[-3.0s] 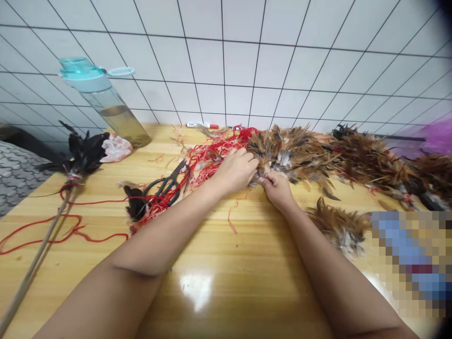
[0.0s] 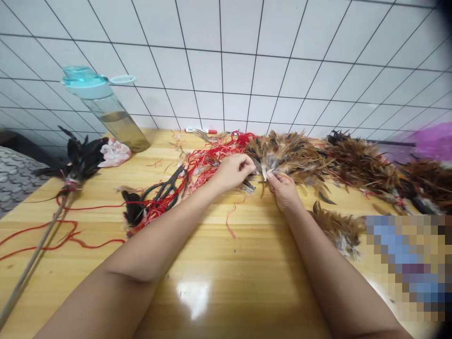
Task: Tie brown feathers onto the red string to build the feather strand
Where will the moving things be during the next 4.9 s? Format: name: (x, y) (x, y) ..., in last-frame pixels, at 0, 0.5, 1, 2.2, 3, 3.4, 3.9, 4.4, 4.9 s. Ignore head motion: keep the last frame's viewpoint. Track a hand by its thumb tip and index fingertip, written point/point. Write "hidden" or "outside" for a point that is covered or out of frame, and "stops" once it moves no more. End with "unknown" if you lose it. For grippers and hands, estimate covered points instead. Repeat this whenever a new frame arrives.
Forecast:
left hand: (252, 166)/(252, 168) (260, 181)/(258, 179) (259, 181)/(258, 178) (258, 182)/(255, 185) (259, 183)/(256, 186) (258, 179)/(255, 181) (255, 180)/(256, 180) unknown

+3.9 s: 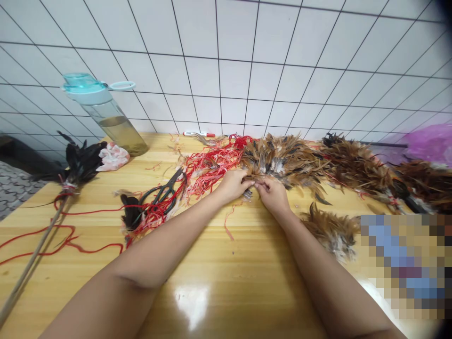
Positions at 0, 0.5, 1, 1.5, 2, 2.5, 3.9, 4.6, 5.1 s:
small bunch of brown feathers: (254, 175) (255, 174) (251, 172) (252, 173) (252, 167) (255, 166) (247, 173) (254, 171) (253, 170)
right hand: (256, 184)/(254, 185) (261, 182)/(258, 184) (253, 184)/(253, 186) (253, 184)/(256, 191) (261, 179)/(259, 169) (260, 178)/(259, 174) (252, 186)/(248, 192) (253, 181)/(256, 190) (252, 182)/(256, 192)

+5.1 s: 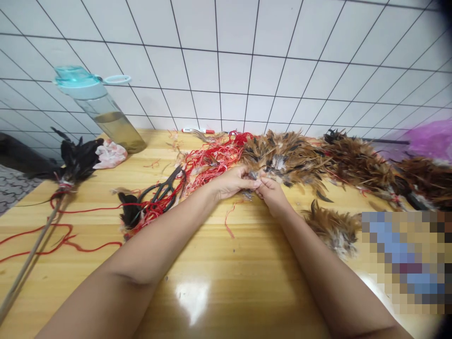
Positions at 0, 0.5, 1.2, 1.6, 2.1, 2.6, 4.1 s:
small bunch of brown feathers: (254, 167) (254, 169) (260, 163) (260, 165) (260, 167) (262, 166) (266, 162)
left hand: (262, 186)/(263, 177) (261, 181)/(256, 179) (250, 192)/(252, 185) (245, 192)/(247, 195) (252, 181)/(254, 183) (257, 177)/(260, 181) (263, 176)/(261, 178)
right hand: (253, 179)/(257, 190) (253, 179)/(254, 189) (261, 174)/(263, 182) (260, 173)/(260, 183) (261, 177)/(258, 185) (258, 174)/(261, 185) unknown

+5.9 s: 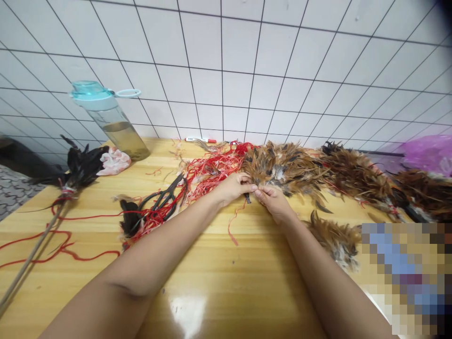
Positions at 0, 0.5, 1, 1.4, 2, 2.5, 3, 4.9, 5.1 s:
small bunch of brown feathers: (256, 176) (261, 175) (262, 175) (262, 176) (262, 176) (268, 168) (265, 170) hidden (268, 170)
left hand: (262, 190)/(258, 185) (246, 191)/(251, 189) (246, 184)/(248, 188) (253, 186)/(251, 186) (249, 172)/(252, 168) (251, 188)/(251, 189) (247, 185)/(250, 188) (252, 183)/(251, 184) (259, 195)/(256, 194)
right hand: (254, 190)/(255, 195) (261, 183)/(261, 191) (261, 185)/(258, 192) (258, 189)/(256, 196) (256, 186)/(256, 192) (269, 181)/(266, 186) (266, 184)/(262, 189) unknown

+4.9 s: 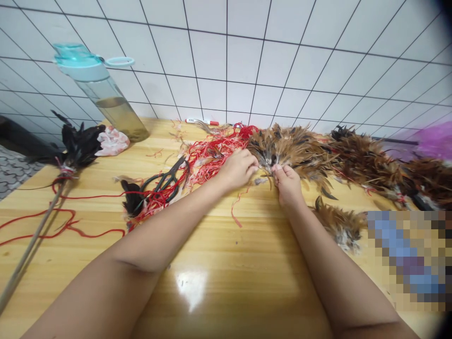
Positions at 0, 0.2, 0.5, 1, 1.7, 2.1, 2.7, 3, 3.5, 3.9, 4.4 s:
small bunch of brown feathers: hidden (275, 154) (274, 154) (271, 158) (268, 160) (280, 153) (274, 156) (273, 157) (267, 164) (270, 158) (267, 160)
left hand: (257, 168)/(256, 168) (263, 180)/(260, 179) (256, 171)/(257, 174) (259, 168)/(260, 171) (260, 166)/(263, 165) (251, 165)/(252, 165) (249, 168)/(253, 171) (257, 167)/(261, 171) (258, 165)/(260, 167) (254, 156)/(258, 155) (256, 165)/(258, 167)

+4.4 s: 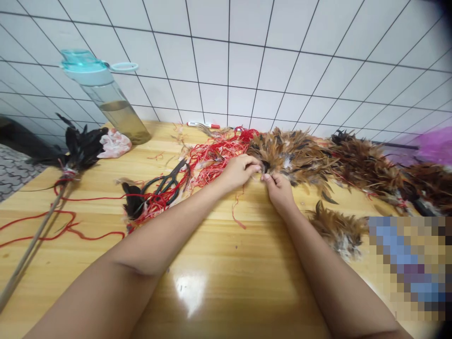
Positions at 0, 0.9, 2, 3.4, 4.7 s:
small bunch of brown feathers: (267, 164) (267, 163) (281, 158) (281, 156) (264, 167)
left hand: (257, 168)/(259, 170) (258, 172)/(259, 176) (257, 173)/(259, 174) (238, 183)/(238, 185) (253, 176)/(250, 179)
right hand: (265, 175)/(261, 180) (267, 176)/(264, 183) (276, 167)/(272, 173) (275, 170)/(271, 174) (260, 179)/(257, 183)

